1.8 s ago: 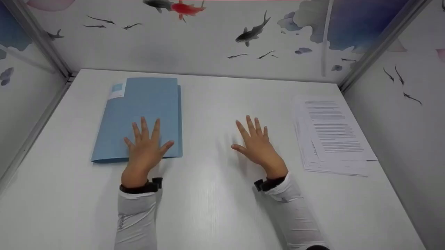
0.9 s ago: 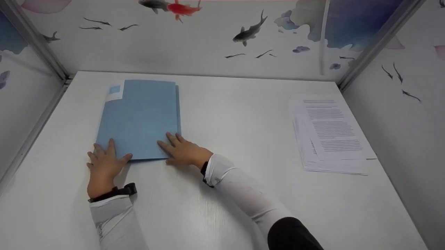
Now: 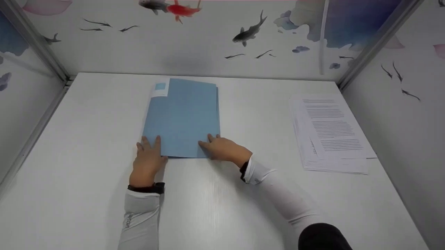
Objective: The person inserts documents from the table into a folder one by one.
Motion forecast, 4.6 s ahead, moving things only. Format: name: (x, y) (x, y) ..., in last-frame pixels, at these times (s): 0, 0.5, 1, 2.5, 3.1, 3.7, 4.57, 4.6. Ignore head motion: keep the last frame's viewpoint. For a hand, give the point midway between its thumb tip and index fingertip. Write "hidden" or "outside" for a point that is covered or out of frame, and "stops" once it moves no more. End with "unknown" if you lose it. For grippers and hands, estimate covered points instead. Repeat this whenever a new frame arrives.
blue folder with metal clip: (184, 119) (212, 125) (233, 132) (238, 132) (238, 129) (235, 130) (233, 134) (234, 134)
left hand: (165, 147) (197, 155) (220, 164) (225, 163) (217, 156) (207, 147) (205, 153) (206, 154)
right hand: (208, 151) (238, 158) (261, 166) (274, 159) (283, 150) (279, 157) (272, 161) (272, 160)

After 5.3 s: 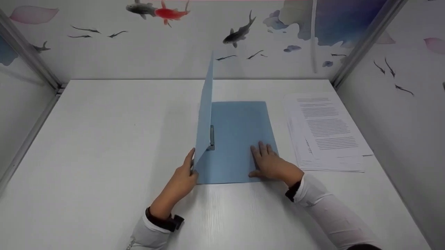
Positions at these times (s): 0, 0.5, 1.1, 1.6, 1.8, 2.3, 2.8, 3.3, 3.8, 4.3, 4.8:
blue folder with metal clip: (219, 139) (208, 138) (201, 138) (199, 138) (199, 139) (201, 142) (203, 144) stops
left hand: (198, 160) (191, 169) (178, 167) (150, 138) (155, 141) (167, 161) (185, 152) (209, 149) (214, 149) unknown

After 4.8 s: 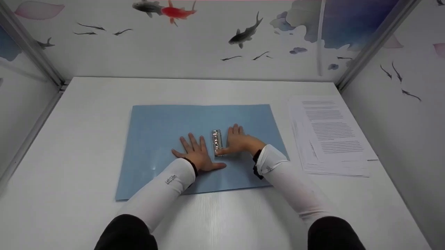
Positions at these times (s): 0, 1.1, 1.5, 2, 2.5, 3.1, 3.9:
right hand: (226, 140) (226, 141) (226, 141) (225, 142) (224, 141) (219, 137) (220, 133)

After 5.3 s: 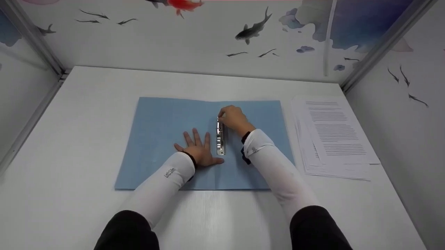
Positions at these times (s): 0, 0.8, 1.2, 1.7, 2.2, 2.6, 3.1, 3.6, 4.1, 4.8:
printed white sheet: (336, 128) (336, 128) (336, 128) (336, 128) (320, 129) (318, 129) (318, 129) (318, 130) (318, 128) (328, 101)
right hand: (222, 120) (223, 119) (256, 114) unknown

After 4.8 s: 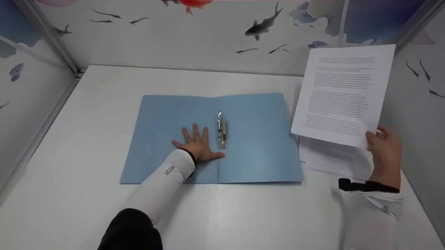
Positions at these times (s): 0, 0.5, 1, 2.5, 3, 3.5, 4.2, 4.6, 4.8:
printed white sheet: (341, 97) (319, 90) (271, 115) (256, 133) stops
right hand: (370, 130) (345, 127) (309, 138) (292, 145) (292, 147) (293, 148) (309, 141) (349, 134) (364, 140)

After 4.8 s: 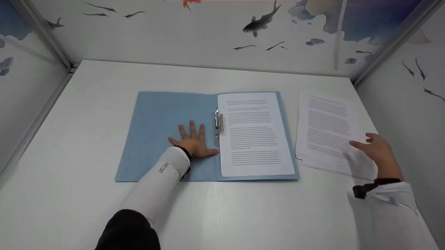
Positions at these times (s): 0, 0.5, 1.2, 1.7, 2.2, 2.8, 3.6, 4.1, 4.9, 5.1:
printed white sheet: (330, 131) (330, 130) (333, 131) (333, 130) (334, 130) (331, 128) (331, 104) (292, 111) (262, 124) (259, 125)
right hand: (360, 138) (358, 150) (361, 153) (361, 154) (363, 150) (369, 146) (365, 131) (329, 134) (300, 139) (298, 138)

